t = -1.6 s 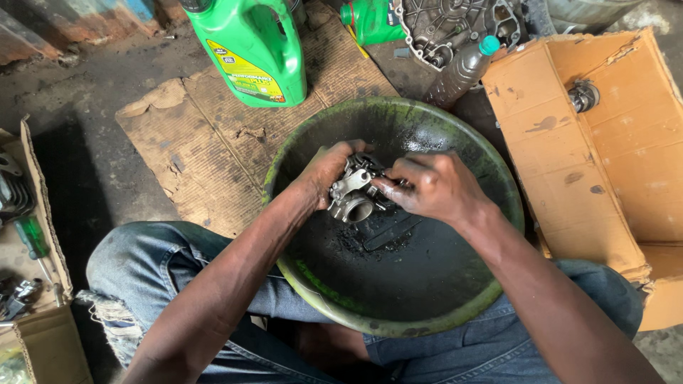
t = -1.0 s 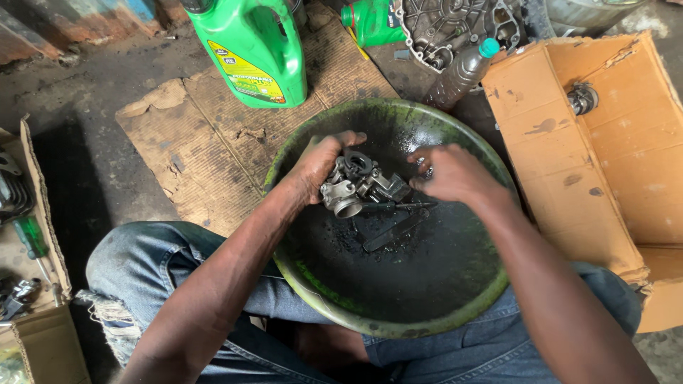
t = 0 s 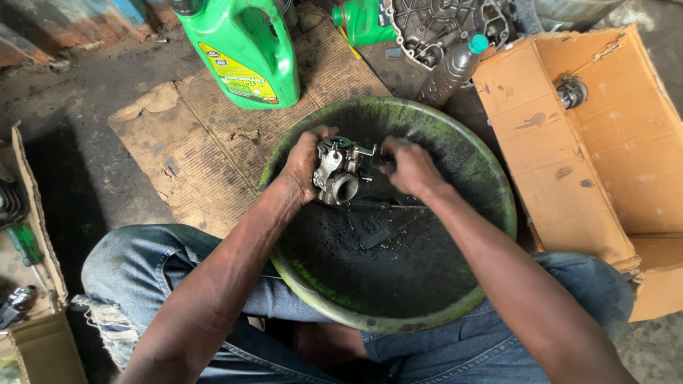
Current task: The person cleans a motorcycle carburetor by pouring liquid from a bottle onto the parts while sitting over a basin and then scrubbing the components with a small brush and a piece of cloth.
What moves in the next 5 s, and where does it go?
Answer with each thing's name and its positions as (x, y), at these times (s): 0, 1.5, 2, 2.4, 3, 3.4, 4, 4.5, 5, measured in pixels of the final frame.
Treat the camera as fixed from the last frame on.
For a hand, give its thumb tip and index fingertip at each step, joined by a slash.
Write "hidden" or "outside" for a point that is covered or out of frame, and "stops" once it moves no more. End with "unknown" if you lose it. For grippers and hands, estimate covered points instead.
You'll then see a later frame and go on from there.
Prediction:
metal carburetor with cable: (339, 171) (356, 176) (361, 178) (360, 181) (358, 194) (360, 186) (358, 183) (361, 194) (357, 201)
small grey brush: (382, 161) hidden (384, 150) (382, 151) (380, 153) (379, 154) hidden hidden (394, 172)
left hand: (333, 130)/(346, 137) (344, 131)/(360, 147) (353, 134)/(377, 160) (358, 135)/(376, 159) (362, 152)/(375, 169) (360, 146)/(381, 157) (357, 141)/(381, 155) (368, 158)/(387, 166) (372, 168)/(389, 173)
right hand: (393, 180)/(383, 161) (392, 159)/(370, 147) (402, 143)/(379, 138) (391, 163)/(371, 148) (393, 181)/(364, 169) (408, 151)/(378, 149) (392, 161)/(368, 151) (402, 153)/(378, 155) (408, 168)/(390, 167)

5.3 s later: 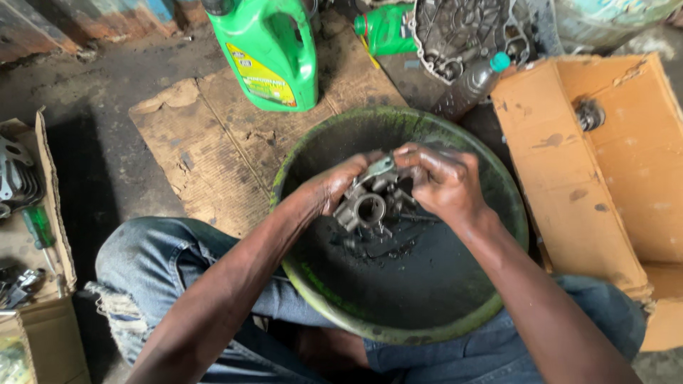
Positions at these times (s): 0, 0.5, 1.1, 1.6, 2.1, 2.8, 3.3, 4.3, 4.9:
metal carburetor with cable: (371, 197) (368, 190) (367, 184) (371, 186) (366, 188) (367, 187) (364, 188) (371, 185) (373, 183)
small grey brush: (406, 173) (400, 167) (392, 160) hidden hidden (395, 168) (387, 180) hidden hidden
left hand: (380, 163)/(396, 166) (374, 156)/(393, 167) (362, 147)/(385, 158) (367, 150)/(390, 163) (371, 149)/(388, 160) (371, 149)/(385, 160) (370, 146)/(380, 169) (368, 143)/(375, 161) (362, 140)/(368, 156)
right hand: (419, 164)/(403, 158) (409, 176)/(390, 172) (423, 170)/(397, 153) (401, 174)/(376, 161) (403, 181)/(388, 164) (416, 171)/(391, 161) (414, 193)/(389, 176) (409, 188)/(393, 171) (416, 182)/(397, 164)

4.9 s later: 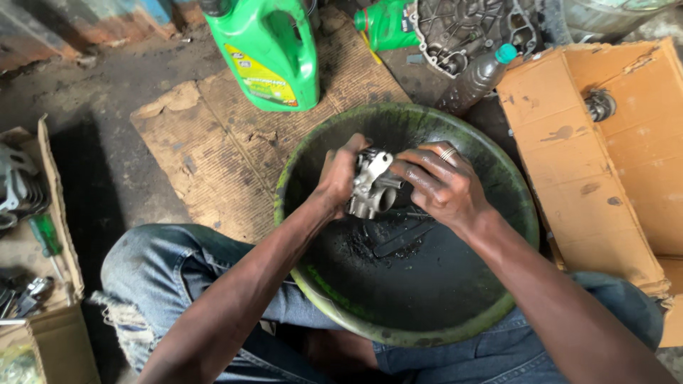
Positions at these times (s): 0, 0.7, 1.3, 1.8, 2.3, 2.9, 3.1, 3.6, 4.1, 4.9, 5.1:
metal carburetor with cable: (374, 183) (363, 159) (363, 152) (368, 156) (369, 153) (370, 153) (371, 160) (359, 152) (357, 158) (361, 154) (363, 152)
small grey brush: hidden (397, 180) (395, 157) (405, 158) (400, 164) (390, 165) (387, 166) (379, 168) (396, 154) (399, 155) (398, 149)
left hand: (362, 140)/(369, 156) (346, 126)/(374, 142) (345, 131)/(373, 136) (362, 140)/(364, 136) (350, 138)/(370, 139) (347, 127)/(379, 138) (357, 132)/(383, 147) (334, 135)/(371, 141) (333, 135)/(365, 138) stops
right hand: (418, 182)/(397, 165) (410, 192)/(405, 178) (387, 166)/(400, 164) (400, 159)/(410, 167) (392, 170)/(401, 168) (409, 176)/(386, 156) (410, 182)/(382, 162) (393, 182)/(381, 162) (403, 162)/(412, 158) (401, 169)/(409, 150) (403, 165)/(415, 154)

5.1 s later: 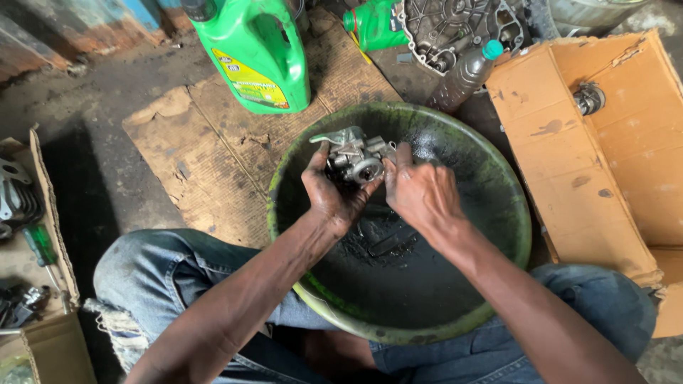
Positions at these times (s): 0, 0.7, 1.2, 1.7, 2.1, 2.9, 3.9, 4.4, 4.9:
metal carburetor with cable: (355, 157) (347, 159) (353, 163) (362, 159) (366, 155) (380, 158) (370, 178) stops
small grey brush: (391, 153) (387, 157) (408, 156) (394, 182) (419, 137) (417, 142) (387, 164) (390, 162) (398, 164)
left hand: (322, 143)/(357, 139) (318, 138)/(353, 139) (328, 139)/(368, 154) (335, 130)/(367, 150) (343, 132)/(364, 164) (366, 136)/(345, 139) (358, 135)/(375, 153) (350, 138)/(363, 164) (352, 136)/(371, 163)
right hand: (396, 168)/(408, 157) (408, 180)/(401, 157) (425, 179)/(423, 147) (405, 199)/(410, 191) (416, 144)/(416, 136) (407, 148)/(407, 140) (409, 178)/(390, 153) (427, 183)/(416, 168) (423, 166)/(404, 148)

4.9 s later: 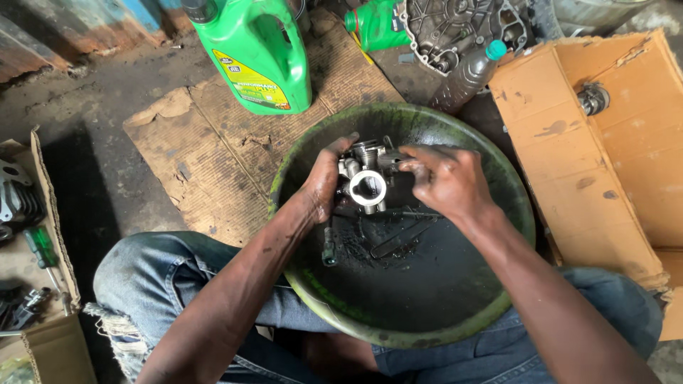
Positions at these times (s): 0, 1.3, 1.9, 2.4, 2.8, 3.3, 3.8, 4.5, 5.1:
small grey brush: (397, 162) (391, 161) (402, 175) (416, 150) (382, 167) (394, 168) hidden hidden hidden
left hand: (351, 134)/(369, 161) (354, 152)/(374, 181) (346, 134)/(371, 157) (340, 137)/(348, 146) (344, 138)/(361, 157) (348, 135)/(351, 153) (373, 133)/(362, 158) (362, 128)/(379, 158) (362, 134)/(379, 165)
right hand: (422, 164)/(403, 146) (421, 165)/(400, 144) (411, 189)/(416, 175) (412, 169)/(432, 146) (394, 172)/(394, 156) (405, 181)/(400, 166) (409, 178)/(385, 164) (418, 161)/(399, 147) (405, 178)/(385, 159)

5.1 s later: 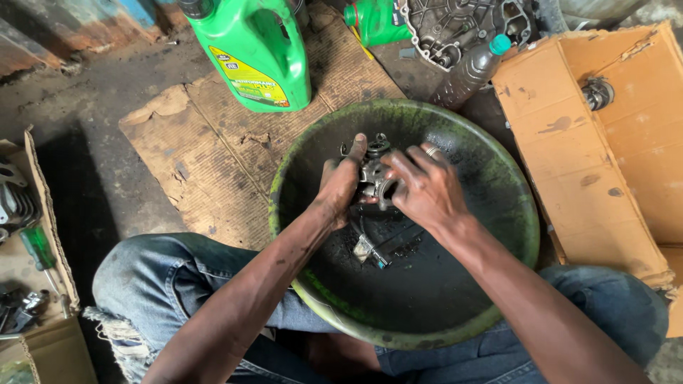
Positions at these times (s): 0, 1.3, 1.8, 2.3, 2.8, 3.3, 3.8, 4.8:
metal carburetor with cable: (375, 177) (367, 156) (365, 160) (363, 167) (363, 161) (355, 165) (361, 171) (355, 152)
small grey brush: hidden hidden (422, 152) (382, 168) (393, 164) (406, 160) (396, 181) (374, 169)
left hand: (359, 133)/(377, 164) (338, 130)/(365, 143) (337, 124)/(366, 136) (346, 134)/(363, 160) (350, 149)/(362, 150) (335, 149)/(354, 122) (348, 156)/(363, 140) (352, 153)/(346, 137)
right hand: (403, 177)/(384, 158) (402, 173)/(409, 161) (430, 165)/(425, 151) (399, 182)/(388, 158) (381, 179)/(360, 152) (410, 166)/(412, 150) (401, 188)/(404, 179) (389, 184)/(382, 164)

